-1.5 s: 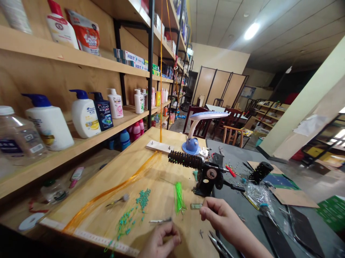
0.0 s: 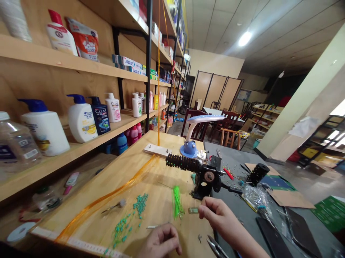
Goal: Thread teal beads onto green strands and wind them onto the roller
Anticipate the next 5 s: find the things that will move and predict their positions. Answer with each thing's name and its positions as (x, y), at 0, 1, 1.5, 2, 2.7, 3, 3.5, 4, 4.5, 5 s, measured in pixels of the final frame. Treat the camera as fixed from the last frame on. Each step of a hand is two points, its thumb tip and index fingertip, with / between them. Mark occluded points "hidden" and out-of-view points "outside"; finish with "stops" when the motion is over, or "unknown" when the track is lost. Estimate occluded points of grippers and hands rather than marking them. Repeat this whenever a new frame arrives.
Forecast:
thin green beaded strand: (191, 224) (193, 218) (193, 213) (191, 226) (191, 218) (194, 215) (194, 218) (195, 214) (194, 217) (195, 218)
left hand: (181, 239)/(175, 246) (181, 233)/(177, 239) (183, 235)/(183, 227) (192, 224)/(188, 233) (182, 230)/(178, 238) (188, 230)/(188, 222) (189, 226)/(186, 233) (183, 237)/(185, 233) (195, 219)/(192, 224) (188, 231)/(186, 239)
right hand: (196, 205)/(202, 219) (198, 200)/(204, 212) (192, 210)/(198, 224) (195, 223)/(199, 229) (197, 204)/(204, 212) (195, 212)/(202, 217) (198, 209)/(204, 216) (196, 210)/(202, 217) (193, 216)/(201, 222) (197, 208)/(204, 216)

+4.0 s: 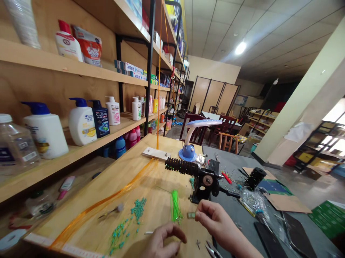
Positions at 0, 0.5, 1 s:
left hand: (181, 242)/(183, 238) (194, 222)/(191, 228) (187, 235)/(184, 243)

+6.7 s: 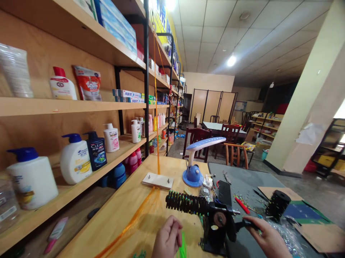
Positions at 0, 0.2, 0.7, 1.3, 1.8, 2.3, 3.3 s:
thin green beaded strand: (179, 216) (180, 216) (180, 214) (179, 215) (182, 211) stops
left hand: (179, 220)/(181, 231) (181, 220)/(183, 232) (182, 213)/(184, 225) (172, 220)/(180, 214) (183, 192)/(185, 196) (189, 189)/(183, 195) (185, 191)/(184, 198)
right hand: (248, 225)/(243, 218) (248, 224)/(242, 217) (233, 224)/(231, 209) (179, 215)/(178, 223) (180, 215)/(178, 224) (180, 213)/(179, 223) (181, 213)/(181, 223)

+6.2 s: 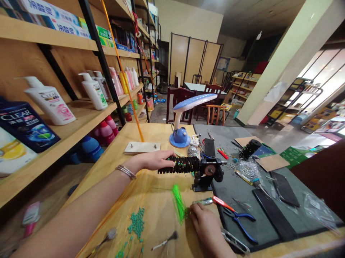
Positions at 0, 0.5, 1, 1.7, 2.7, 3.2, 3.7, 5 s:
right hand: (194, 212)/(190, 213) (196, 211)/(194, 216) (183, 178)/(181, 182) (178, 169)/(177, 171) unknown

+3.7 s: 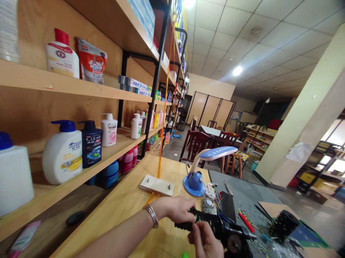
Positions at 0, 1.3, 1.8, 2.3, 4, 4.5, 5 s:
right hand: (194, 225)/(193, 231) (198, 226)/(197, 228) (195, 225)/(194, 229) (194, 222)/(194, 229) (203, 232)/(204, 229) (199, 231)/(196, 228) (194, 231)/(191, 227)

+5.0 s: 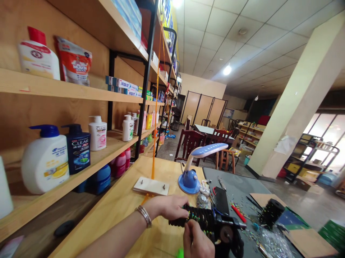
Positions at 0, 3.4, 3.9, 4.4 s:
right hand: (187, 226)/(185, 223) (194, 234)/(184, 228) (184, 228)/(180, 233) (195, 226)/(192, 232)

